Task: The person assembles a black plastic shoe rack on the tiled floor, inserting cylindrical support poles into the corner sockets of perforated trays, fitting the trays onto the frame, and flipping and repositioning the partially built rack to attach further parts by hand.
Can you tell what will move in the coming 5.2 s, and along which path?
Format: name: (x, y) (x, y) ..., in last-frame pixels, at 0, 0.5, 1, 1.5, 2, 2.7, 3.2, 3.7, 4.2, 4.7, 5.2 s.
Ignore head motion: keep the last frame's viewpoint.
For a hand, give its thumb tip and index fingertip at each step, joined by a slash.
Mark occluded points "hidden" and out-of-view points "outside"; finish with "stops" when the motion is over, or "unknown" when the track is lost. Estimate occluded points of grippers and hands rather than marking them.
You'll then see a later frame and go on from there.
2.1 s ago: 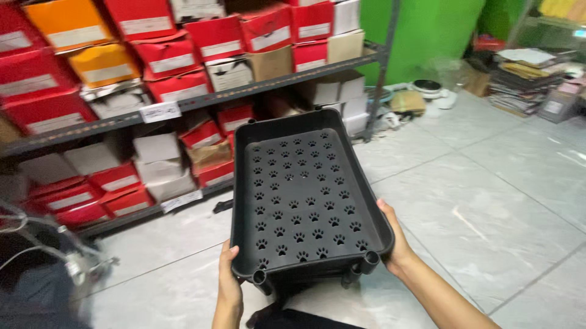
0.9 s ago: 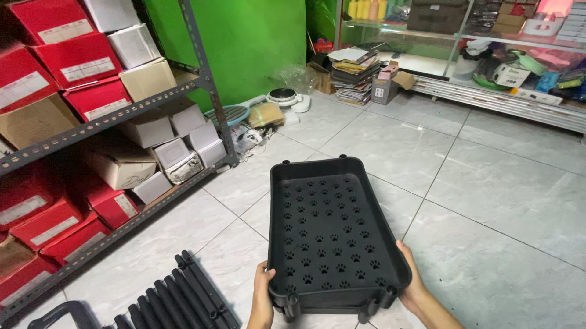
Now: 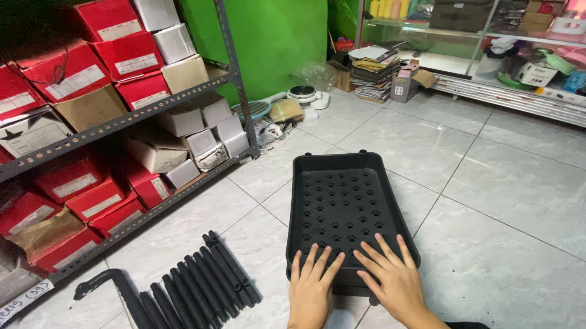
bunch of black support poles: (190, 292) (190, 292) (186, 302) (194, 304) (190, 305) (180, 293) stops
left hand: (328, 279)/(341, 254) (299, 276)/(298, 250) (182, 319)/(163, 297) outside/(151, 315) outside/(160, 318) (207, 320)/(192, 301) (209, 321)/(194, 303) (244, 290)/(219, 260) (325, 279)/(324, 252) (322, 281)/(324, 251) (280, 257)/(269, 242)
right hand: (359, 273)/(356, 251) (328, 257)/(329, 238) (222, 299)/(226, 265) (224, 297)/(232, 259) (223, 307)/(232, 269) (213, 312)/(203, 294) (211, 315)/(204, 293) (256, 284)/(251, 246) (359, 283)/(359, 253) (361, 284)/(357, 249) (419, 245)/(411, 245)

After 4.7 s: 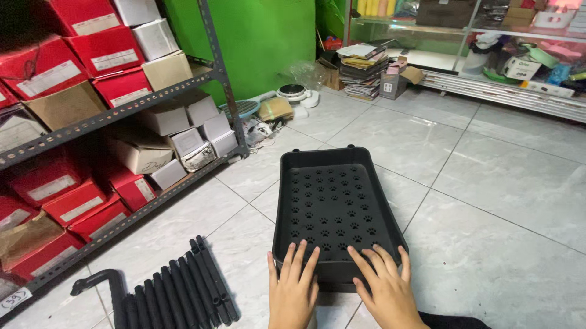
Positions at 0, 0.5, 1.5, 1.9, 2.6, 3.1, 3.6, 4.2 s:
black paw-print tray: (335, 208) (333, 210) (362, 207) (436, 206) (485, 220) (495, 213) (494, 205) (371, 198)
stack of black paw-print trays: (335, 222) (331, 224) (354, 223) (422, 225) (462, 241) (467, 236) (463, 229) (463, 229)
left hand: (315, 278)/(316, 247) (272, 255)/(261, 241) (298, 246)/(301, 242) (367, 231)/(372, 229) (413, 236)/(413, 234) (432, 226)/(420, 201) (431, 226)/(437, 196) (325, 246)/(339, 218)
right hand: (354, 280)/(350, 244) (412, 239)/(404, 240) (446, 236)/(422, 244) (531, 252)/(486, 252) outside/(543, 275) (583, 256)/(582, 247) (580, 265)/(555, 252) (445, 238)/(429, 231)

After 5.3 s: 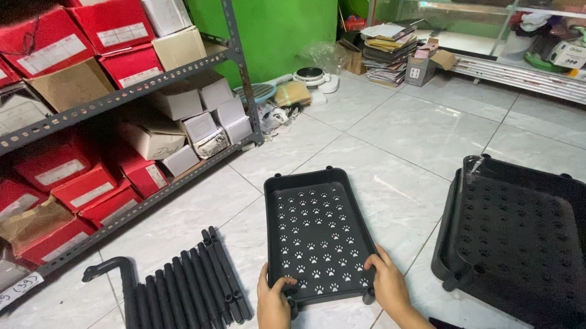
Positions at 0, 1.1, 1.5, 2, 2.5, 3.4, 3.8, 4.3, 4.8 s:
black base bar with pegs: (232, 272) (232, 272) (232, 272) (230, 269) (226, 265) (294, 308) outside outside (321, 304)
left hand: (277, 297)/(292, 281) (216, 312)/(216, 290) (227, 308)/(227, 287) (233, 310)/(229, 287) (228, 292)/(221, 276) (259, 309)/(244, 299) (270, 328)/(255, 318) (284, 323)/(272, 319) (277, 303)/(270, 297)
right hand: (380, 269)/(370, 266) (256, 299)/(251, 274) (242, 309)/(239, 284) (243, 302)/(238, 285) (244, 307)/(242, 284) (344, 321)/(335, 305) (313, 298)/(308, 288) (296, 301)/(295, 293) (285, 264)/(282, 256)

